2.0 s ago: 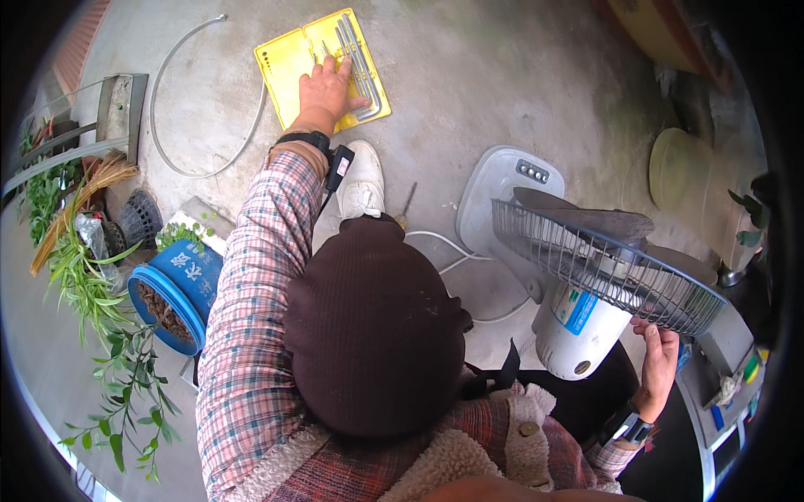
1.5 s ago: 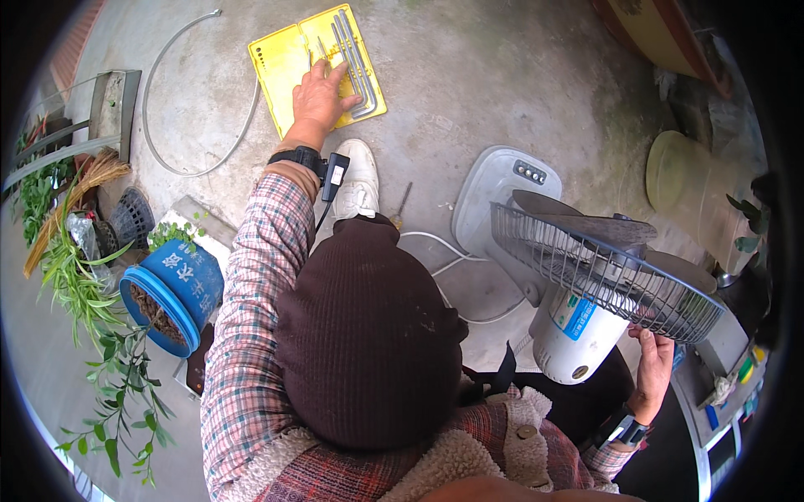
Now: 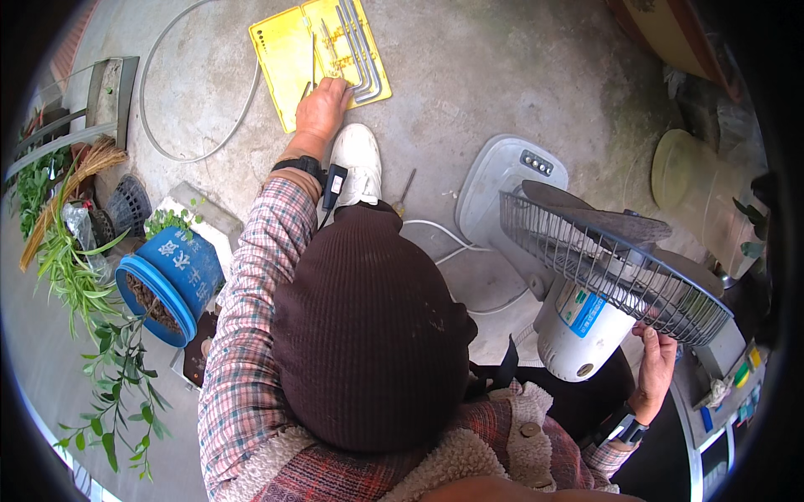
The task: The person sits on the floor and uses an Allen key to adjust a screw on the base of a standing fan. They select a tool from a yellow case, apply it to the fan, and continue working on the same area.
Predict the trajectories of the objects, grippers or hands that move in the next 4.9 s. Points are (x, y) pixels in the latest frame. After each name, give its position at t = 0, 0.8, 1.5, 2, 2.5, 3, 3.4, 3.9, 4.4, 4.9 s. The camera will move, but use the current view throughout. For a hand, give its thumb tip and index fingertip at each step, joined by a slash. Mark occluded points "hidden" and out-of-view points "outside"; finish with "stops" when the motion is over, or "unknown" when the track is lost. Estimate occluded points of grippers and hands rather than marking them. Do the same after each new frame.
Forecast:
yellow Allen key case: (319, 60) (318, 60) (324, 61) (321, 61) (322, 69) (323, 71) (324, 77) (318, 77) (325, 63) (327, 70)
small silver Allen key: (330, 46) (327, 42) (335, 44) (333, 43) (334, 51) (335, 55) (334, 64) (320, 63) (332, 41) (333, 42)
left hand: (350, 93)/(343, 89) (353, 77)/(344, 78) (354, 89)/(346, 82) (354, 93)/(344, 92) (360, 101)/(345, 100) (370, 116)/(352, 108) (363, 113)/(351, 106) (365, 98)/(345, 85) (370, 92)/(358, 59) (368, 89)/(346, 50)

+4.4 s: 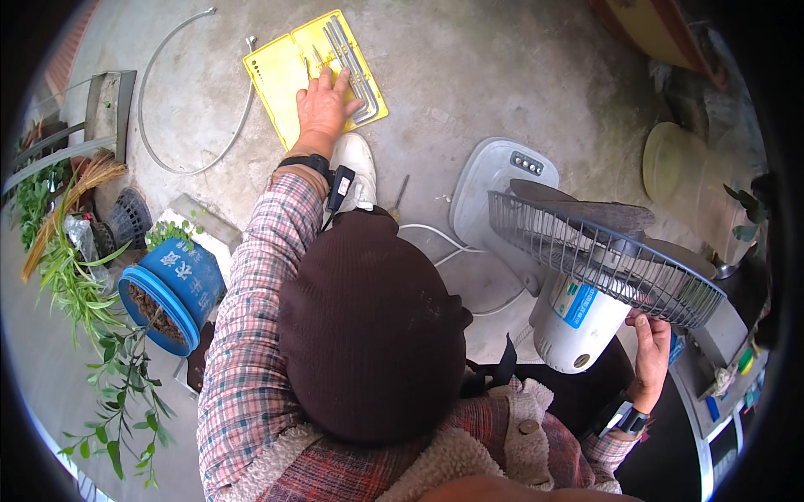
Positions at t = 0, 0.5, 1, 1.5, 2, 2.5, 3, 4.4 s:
thin silver Allen key: (308, 72) (308, 72) (308, 72) (315, 86) (340, 84) (341, 77) (341, 75) (334, 76)
left hand: (358, 105)/(346, 74) (356, 103)/(333, 66) (328, 86)/(310, 81) (321, 93)/(313, 101) (336, 84)/(328, 91) (339, 79)/(329, 87) (327, 74)/(321, 81) (326, 75)/(320, 82)

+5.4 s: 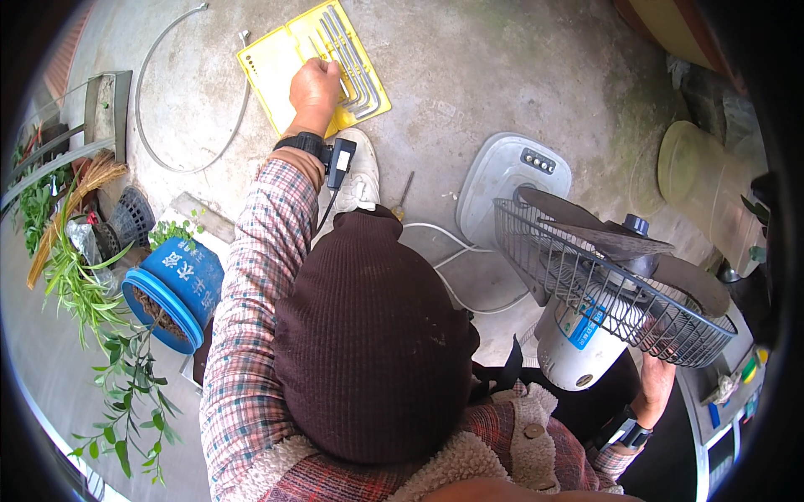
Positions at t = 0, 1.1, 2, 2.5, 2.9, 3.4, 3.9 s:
left hand: (337, 64)/(327, 71) (340, 60)/(332, 71) (342, 60)/(332, 68) (342, 60)/(335, 70) (342, 66)/(328, 71) (342, 73)/(329, 60) (324, 98)/(321, 90)

